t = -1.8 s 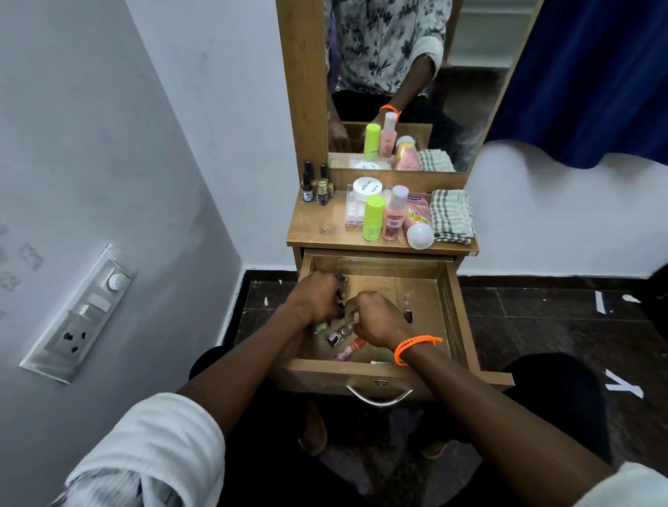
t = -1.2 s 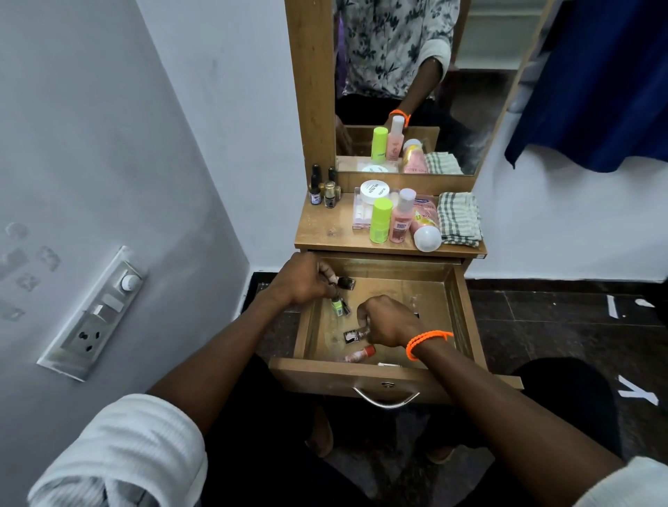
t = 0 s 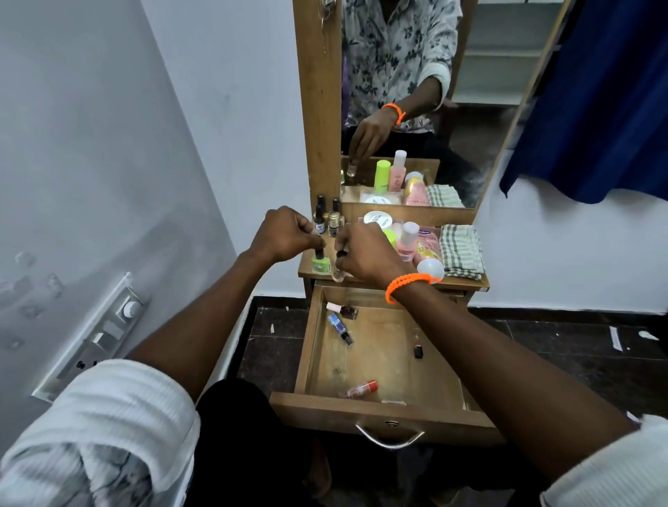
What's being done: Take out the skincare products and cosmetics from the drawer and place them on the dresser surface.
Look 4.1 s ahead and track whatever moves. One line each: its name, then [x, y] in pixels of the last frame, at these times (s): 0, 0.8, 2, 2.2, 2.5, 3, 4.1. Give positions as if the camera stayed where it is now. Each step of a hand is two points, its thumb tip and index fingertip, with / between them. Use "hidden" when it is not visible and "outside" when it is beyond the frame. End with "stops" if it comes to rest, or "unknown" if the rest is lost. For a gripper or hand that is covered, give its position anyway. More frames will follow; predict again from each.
green nail polish bottle: [320, 262] [318, 232] stops
clear glitter nail polish bottle: [339, 269] [333, 232] stops
blue nail polish bottle: [339, 327] [339, 327] [348, 336] [350, 335] [350, 335] [337, 316] [327, 287]
left hand: [322, 244]/[314, 243] [319, 214]/[312, 212] [346, 334]/[351, 325] [347, 331]/[348, 325] [351, 330]/[351, 323] [332, 311]/[331, 305] [324, 275]/[319, 274]
right hand: [344, 264]/[340, 256] [332, 218]/[338, 209] [379, 321]/[373, 320] [383, 332]/[376, 330] [380, 328]/[373, 329] [352, 308]/[345, 309] [352, 304]/[349, 301]

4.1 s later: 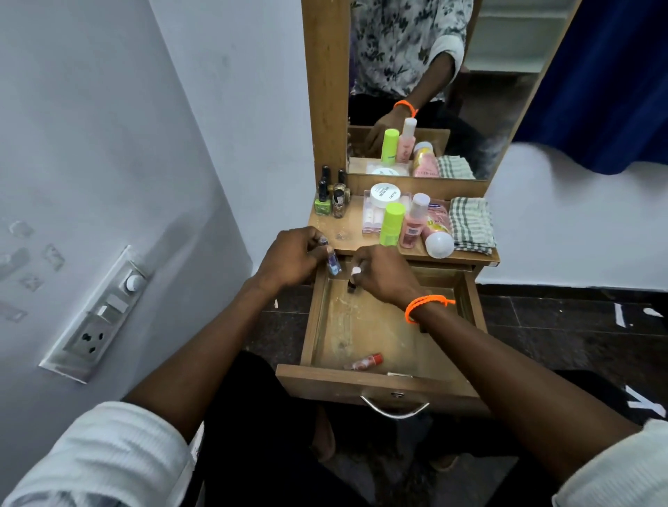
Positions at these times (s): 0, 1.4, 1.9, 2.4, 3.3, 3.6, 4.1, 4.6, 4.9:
blue nail polish bottle: [332, 260] [319, 209] stops
dark nail polish with pale pink cap: [354, 279] [337, 213] stops
lip gloss tube with red cap: [366, 362] [366, 362] [366, 362] [366, 362] [362, 362] [361, 358] [365, 342] [343, 294] [324, 280]
slim clear tube with black cap: [423, 320] [423, 320] [423, 320] [423, 320] [419, 318] [416, 312] [412, 302] [369, 287] [353, 269]
left hand: [330, 247]/[325, 247] [321, 192]/[312, 194] [322, 200]/[306, 191] [364, 299]/[367, 302] [377, 366]/[382, 350] [377, 366]/[379, 341] [371, 349]/[380, 334] [349, 297]/[345, 286] [336, 280]/[332, 264]
right hand: [358, 277]/[355, 274] [334, 202]/[343, 194] [331, 198]/[343, 195] [385, 282]/[385, 287] [424, 312]/[427, 306] [418, 311]/[424, 305] [410, 309]/[410, 304] [375, 286]/[371, 284] [356, 264]/[349, 263]

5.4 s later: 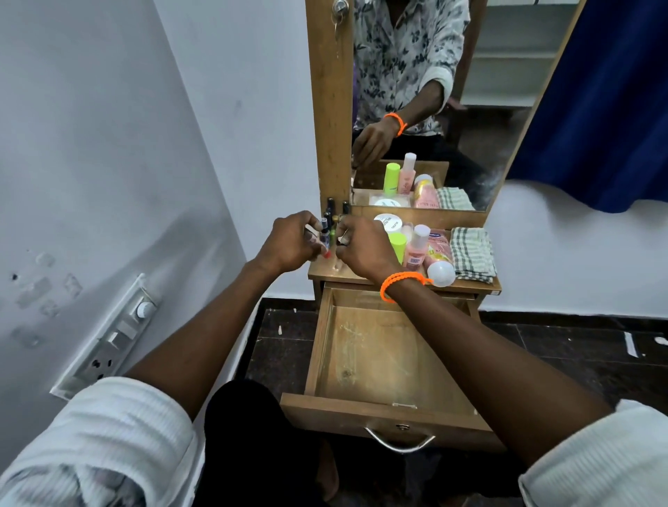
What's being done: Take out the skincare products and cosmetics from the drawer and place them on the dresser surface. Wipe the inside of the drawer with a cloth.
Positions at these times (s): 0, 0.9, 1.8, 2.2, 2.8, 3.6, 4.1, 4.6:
green and white checked cloth: [473, 253] [473, 253] [473, 253] [473, 253] [483, 249] [478, 332] [471, 321] [427, 313]
left hand: [320, 252]/[317, 233] [329, 242]/[324, 237] [346, 210]/[342, 210] [458, 218]/[459, 219] [485, 277]/[482, 267] [489, 353]/[460, 340] [468, 336]/[462, 338] [431, 313]/[414, 327]
right hand: [341, 252]/[338, 242] [344, 244]/[338, 235] [386, 197]/[380, 193] [489, 217]/[483, 218] [492, 264]/[494, 249] [492, 346]/[492, 319] [457, 355]/[474, 314] [436, 327]/[435, 288]

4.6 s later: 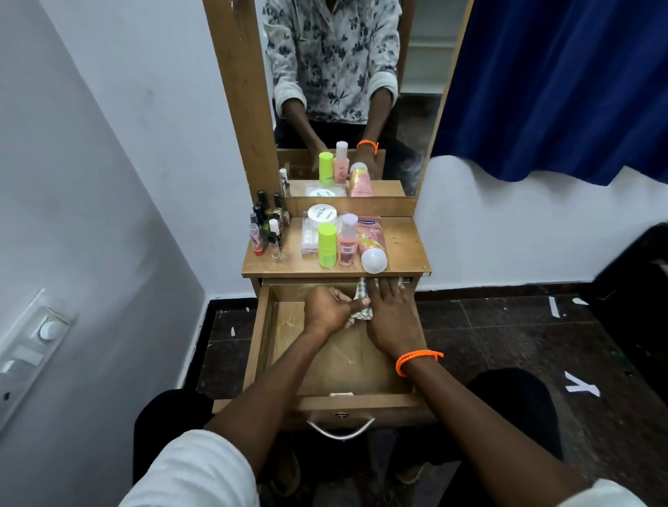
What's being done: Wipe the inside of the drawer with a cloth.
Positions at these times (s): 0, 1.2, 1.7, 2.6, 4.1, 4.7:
green and white checked cloth: [365, 300] [260, 313] [272, 381] [343, 379] [420, 375] [392, 298]
left hand: [368, 300]/[353, 314] [215, 285]/[253, 317] [256, 282]/[274, 309] [261, 286]/[273, 308] stops
right hand: [374, 313]/[371, 274] [275, 331]/[252, 307] [291, 385]/[263, 384] [363, 375]/[334, 385] [447, 381]/[409, 380] [387, 292]/[388, 284]

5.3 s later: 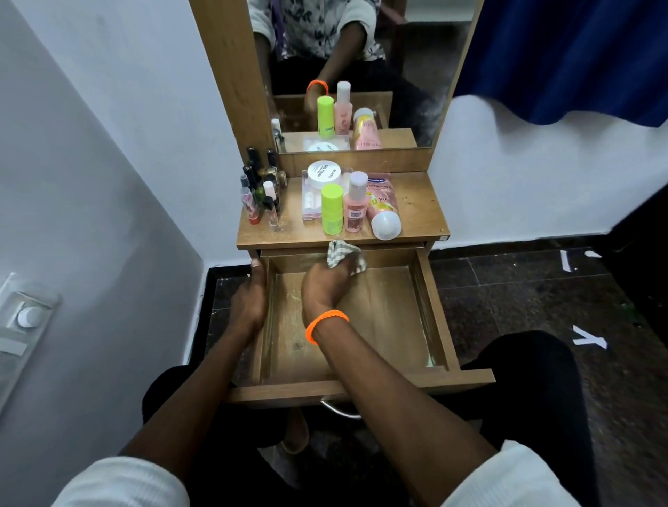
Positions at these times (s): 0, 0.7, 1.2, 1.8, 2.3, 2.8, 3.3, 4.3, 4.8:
green and white checked cloth: [345, 256] [399, 248] [329, 255] [276, 278] [297, 279] [278, 302] [293, 318] [285, 295] [280, 294]
left hand: [255, 261]/[266, 278] [252, 258]/[266, 279] [246, 255]/[268, 277] [238, 257]/[261, 281] [236, 255]/[267, 277] [246, 260]/[280, 278] [244, 260]/[277, 276] [241, 254]/[272, 269] [241, 254]/[272, 269]
right hand: [327, 264]/[347, 254] [385, 251]/[391, 241] [314, 260]/[320, 249] [275, 285]/[267, 285] [311, 283]/[290, 278] [282, 306]/[272, 306] [299, 327]/[286, 318] [300, 295]/[292, 283] [285, 288]/[279, 280]

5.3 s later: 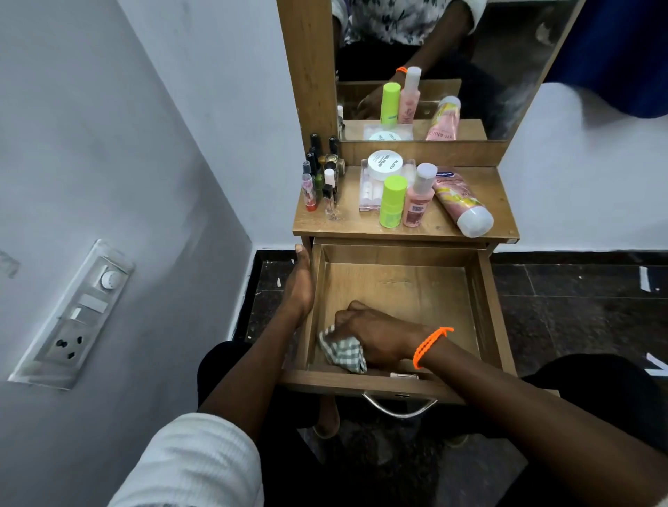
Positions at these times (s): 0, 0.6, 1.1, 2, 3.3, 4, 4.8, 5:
green and white checked cloth: [343, 350] [343, 299] [358, 287] [410, 326] [362, 312] [417, 349] [455, 338] [432, 305]
right hand: [344, 347]/[325, 337] [356, 306]/[341, 277] [372, 293]/[361, 271] [426, 328]/[400, 322] [383, 319]/[358, 306] [430, 339]/[404, 345] [467, 322]/[440, 329] [447, 303]/[421, 298]

